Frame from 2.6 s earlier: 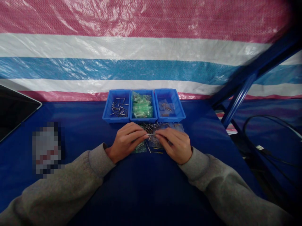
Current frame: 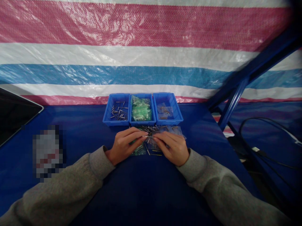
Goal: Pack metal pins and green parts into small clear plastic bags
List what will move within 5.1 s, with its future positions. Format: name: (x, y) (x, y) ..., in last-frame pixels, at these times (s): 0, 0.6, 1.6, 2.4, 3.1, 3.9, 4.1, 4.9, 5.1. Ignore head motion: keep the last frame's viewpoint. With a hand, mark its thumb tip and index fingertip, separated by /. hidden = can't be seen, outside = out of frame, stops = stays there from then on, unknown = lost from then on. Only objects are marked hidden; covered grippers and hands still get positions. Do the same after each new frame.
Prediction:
thin metal pin: (150, 136) (150, 136) (149, 138) (150, 131) (148, 136) (147, 135) (145, 133) (148, 131) (145, 130)
left hand: (145, 140)/(149, 135) (145, 140)/(149, 137) (145, 141)/(146, 141) (143, 137)/(146, 134) (144, 140)/(146, 138) (144, 141)/(146, 138) (142, 138)/(143, 135) (141, 136)/(142, 133) (140, 135)/(142, 133)
right hand: (157, 140)/(153, 138) (157, 140)/(153, 137) (157, 141)/(153, 138) (156, 135)/(153, 133) (154, 140)/(150, 137) (151, 140)/(149, 137) (149, 137)/(147, 134) (157, 138)/(154, 131) (153, 137)/(150, 131)

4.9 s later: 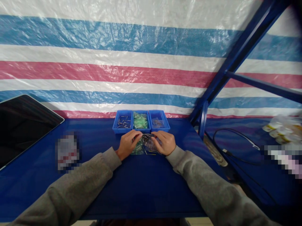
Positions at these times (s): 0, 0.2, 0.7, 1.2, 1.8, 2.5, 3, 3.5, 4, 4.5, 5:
thin metal pin: (146, 134) (145, 134) (146, 135) (145, 135) (146, 136) (145, 137) (145, 135) (138, 129) hidden hidden hidden
left hand: (142, 137)/(143, 136) (141, 136)/(142, 136) (143, 138)/(144, 138) (142, 138)/(144, 137) (143, 138)/(144, 137) (142, 138)/(143, 138) (142, 139)/(146, 136) (137, 134)/(140, 130) (134, 129)/(136, 125) (134, 129)/(136, 123) (135, 130)/(134, 121)
right hand: (153, 139)/(151, 135) (150, 139)/(148, 135) (150, 138)/(147, 137) stops

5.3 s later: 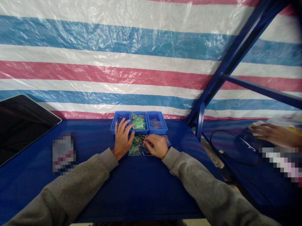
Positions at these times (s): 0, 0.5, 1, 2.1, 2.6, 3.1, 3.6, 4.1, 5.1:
thin metal pin: hidden hidden (142, 150) (145, 142) (143, 137) stops
left hand: (134, 132)/(135, 125) (134, 133)/(137, 129) (134, 133)/(137, 130) (139, 138)/(140, 137) (139, 139)/(140, 138) (140, 140)/(141, 140) stops
right hand: (145, 142)/(145, 142) (142, 157)/(145, 153) (144, 152)/(145, 152) (147, 143)/(147, 140) (147, 141)/(145, 138) (148, 140)/(145, 137) (147, 140)/(145, 139) (148, 140)/(145, 139) (147, 141)/(145, 142)

